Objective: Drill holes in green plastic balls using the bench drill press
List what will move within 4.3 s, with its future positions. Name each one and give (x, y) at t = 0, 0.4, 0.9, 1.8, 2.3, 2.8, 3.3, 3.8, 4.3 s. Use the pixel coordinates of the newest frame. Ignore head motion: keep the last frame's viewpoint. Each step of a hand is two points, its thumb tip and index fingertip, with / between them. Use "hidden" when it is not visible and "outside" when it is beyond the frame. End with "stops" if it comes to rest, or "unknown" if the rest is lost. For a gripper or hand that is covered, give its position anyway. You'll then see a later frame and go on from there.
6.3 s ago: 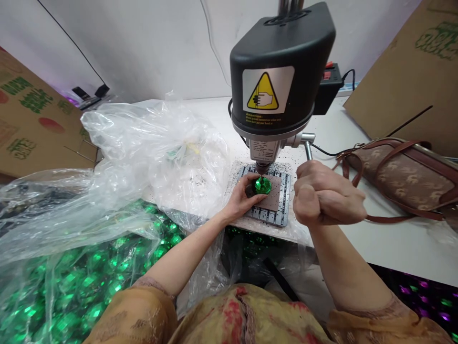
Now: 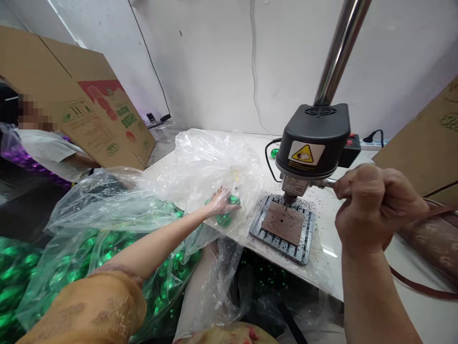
green faceted plastic ball: (234, 201) (238, 199) (240, 204) (271, 208) (279, 210) (286, 215) stops
left hand: (240, 208)/(234, 191) (244, 205)/(236, 188) (243, 208)/(236, 194) (274, 211)/(268, 201) (282, 214)/(277, 201) (291, 223)/(285, 204) stops
right hand: (358, 171)/(360, 202) (361, 172)/(362, 201) (364, 170)/(363, 200) (367, 167)/(363, 198) (370, 169)/(364, 197) (369, 168)/(364, 198) (348, 195)/(359, 221) (336, 211)/(343, 226) unknown

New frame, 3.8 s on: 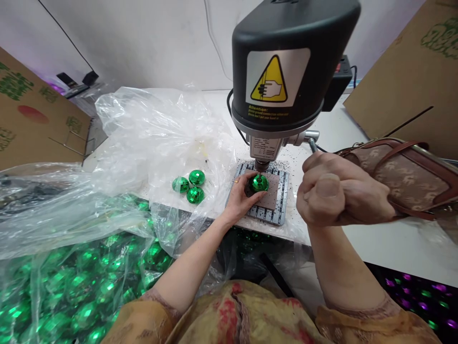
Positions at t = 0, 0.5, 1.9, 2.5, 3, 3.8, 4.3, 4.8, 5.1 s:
green faceted plastic ball: (195, 195) (195, 195) (204, 182) (252, 180) (259, 183) (260, 183) (258, 184) (259, 251) hidden
drill press feed lever: (314, 149) hidden (325, 136) (345, 130) (343, 130) (320, 145) (327, 132) (333, 131) (329, 131)
left hand: (265, 191)/(257, 174) (264, 191)/(255, 174) (202, 184)/(196, 174) (257, 187)/(247, 172) (267, 192)/(258, 172) (265, 193)/(257, 174) (266, 193)/(255, 174) (263, 269)/(269, 257) (260, 260)/(261, 243)

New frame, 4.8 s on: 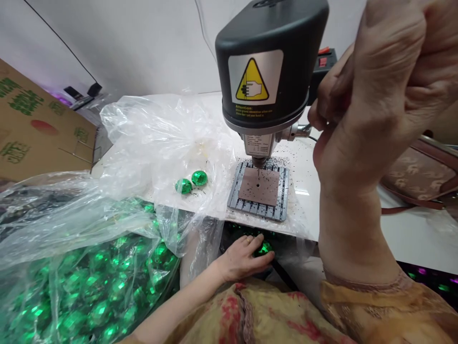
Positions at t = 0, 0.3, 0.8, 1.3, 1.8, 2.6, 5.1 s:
green faceted plastic ball: (200, 179) (200, 179) (200, 173) (252, 175) (259, 179) (261, 179) hidden
green faceted plastic ball: (184, 186) (184, 186) (184, 186) (184, 186) (184, 186) (184, 186) (206, 176)
drill press feed lever: (312, 124) (311, 125) (311, 124) (319, 122) (321, 120) (308, 134) (308, 128)
left hand: (266, 265)/(272, 253) (264, 257)/(264, 240) (206, 175)/(203, 166) (253, 178)/(244, 170) (261, 186)/(251, 171) (266, 189)/(257, 174) (201, 173)/(203, 163)

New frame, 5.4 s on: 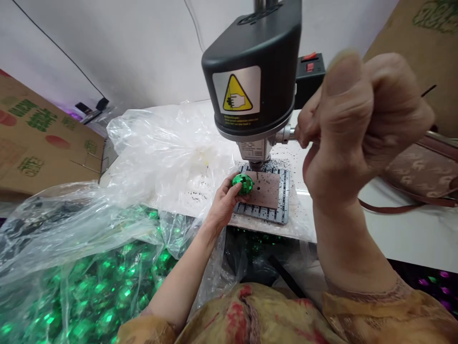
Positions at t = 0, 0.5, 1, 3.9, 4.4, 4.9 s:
green faceted plastic ball: (243, 184) (259, 181) (260, 183) hidden hidden hidden
drill press feed lever: (298, 132) (309, 127) (299, 135) hidden hidden (353, 99)
left hand: (243, 181)/(239, 172) (262, 189)/(252, 175) (264, 192)/(255, 177) unknown

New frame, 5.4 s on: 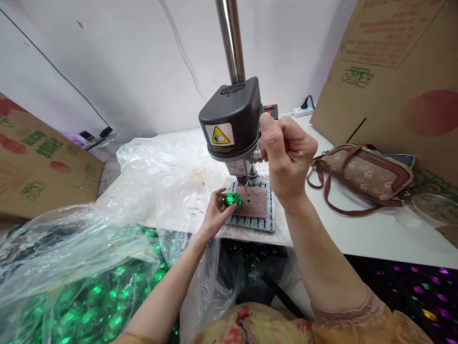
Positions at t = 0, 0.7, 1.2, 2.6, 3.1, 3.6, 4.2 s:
green faceted plastic ball: (233, 200) (246, 196) (249, 197) (249, 198) (242, 212) (239, 252) hidden
drill press feed lever: (262, 153) (263, 152) (259, 153) (263, 168) (254, 155) (260, 152) (266, 149)
left hand: (236, 203)/(228, 190) (252, 202)/(242, 188) (254, 203)/(245, 190) (255, 204)/(245, 189) (250, 220)/(245, 207) (245, 252)/(241, 243) (257, 304)/(258, 288)
right hand: (264, 121)/(270, 154) (264, 120)/(274, 154) (261, 127)/(276, 163) (259, 188)/(282, 204) (252, 97)/(273, 129) unknown

